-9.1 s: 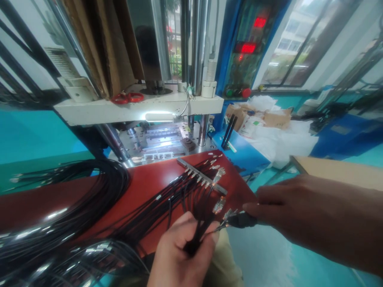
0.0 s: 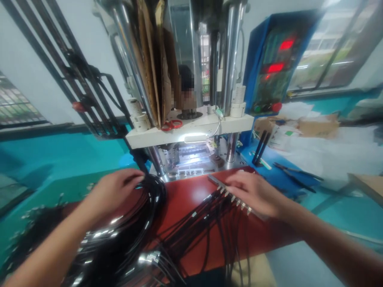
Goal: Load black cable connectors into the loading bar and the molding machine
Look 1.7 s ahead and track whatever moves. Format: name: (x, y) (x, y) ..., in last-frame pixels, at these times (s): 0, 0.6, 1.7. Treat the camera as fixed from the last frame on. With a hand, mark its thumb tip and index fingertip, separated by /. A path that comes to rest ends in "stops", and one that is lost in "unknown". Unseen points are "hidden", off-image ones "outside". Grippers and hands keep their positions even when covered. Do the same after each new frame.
left hand: (142, 177)/(144, 177) (175, 175)/(178, 175) (176, 173)/(179, 174)
right hand: (228, 188)/(225, 185) (192, 170)/(195, 171) (189, 162)/(190, 165)

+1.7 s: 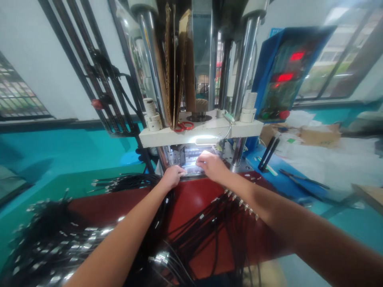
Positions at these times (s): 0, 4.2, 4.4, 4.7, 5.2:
row of black cables with connectors: (209, 215) (202, 187) (205, 186) stops
left hand: (183, 174)/(186, 175) (177, 212)/(182, 210) (182, 209)/(186, 208) (186, 206)/(190, 205) (187, 207)/(191, 204)
right hand: (199, 164)/(200, 167) (210, 156)/(209, 152) unknown

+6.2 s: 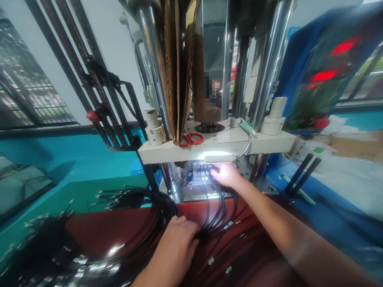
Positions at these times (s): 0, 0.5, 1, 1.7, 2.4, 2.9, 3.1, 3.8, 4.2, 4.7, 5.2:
row of black cables with connectors: (218, 210) (218, 210) (218, 211) (213, 213) (213, 215) (213, 216) (212, 215) (217, 209) (221, 206) (221, 207) (224, 205)
left hand: (192, 241)/(198, 238) (192, 242)/(198, 239) (192, 241)/(197, 240) (193, 242)/(196, 240) (194, 242)/(197, 240) (195, 244)/(195, 243) (196, 244)/(197, 240) (191, 176)/(201, 165) (192, 177)/(202, 164) (196, 175)/(205, 165) unknown
right hand: (213, 170)/(211, 165) (212, 172)/(211, 168) (209, 172)/(210, 172) (208, 177)/(206, 173) (206, 177)/(207, 176) (201, 179)/(201, 171) (201, 179)/(201, 175) (231, 215)/(223, 210) (231, 231)/(219, 220) (228, 239)/(214, 225) (230, 223)/(221, 219)

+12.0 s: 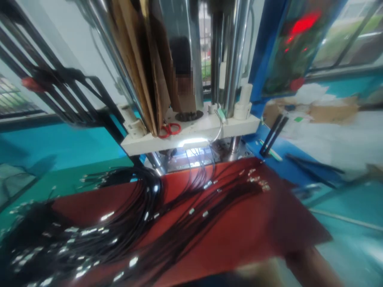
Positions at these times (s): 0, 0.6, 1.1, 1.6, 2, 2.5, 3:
loose bunch of black cables with connectors: (227, 194) (227, 194) (227, 194) (227, 194) (216, 204) (211, 207) (208, 205)
row of black cables with connectors: (202, 175) (202, 175) (202, 176) (186, 179) (190, 179) stops
right hand: (278, 245)/(277, 240) (223, 168)/(218, 167) (216, 172)/(213, 170) (206, 181)/(201, 175) (208, 184)/(199, 181) (220, 204)/(213, 199) (213, 205)/(204, 198)

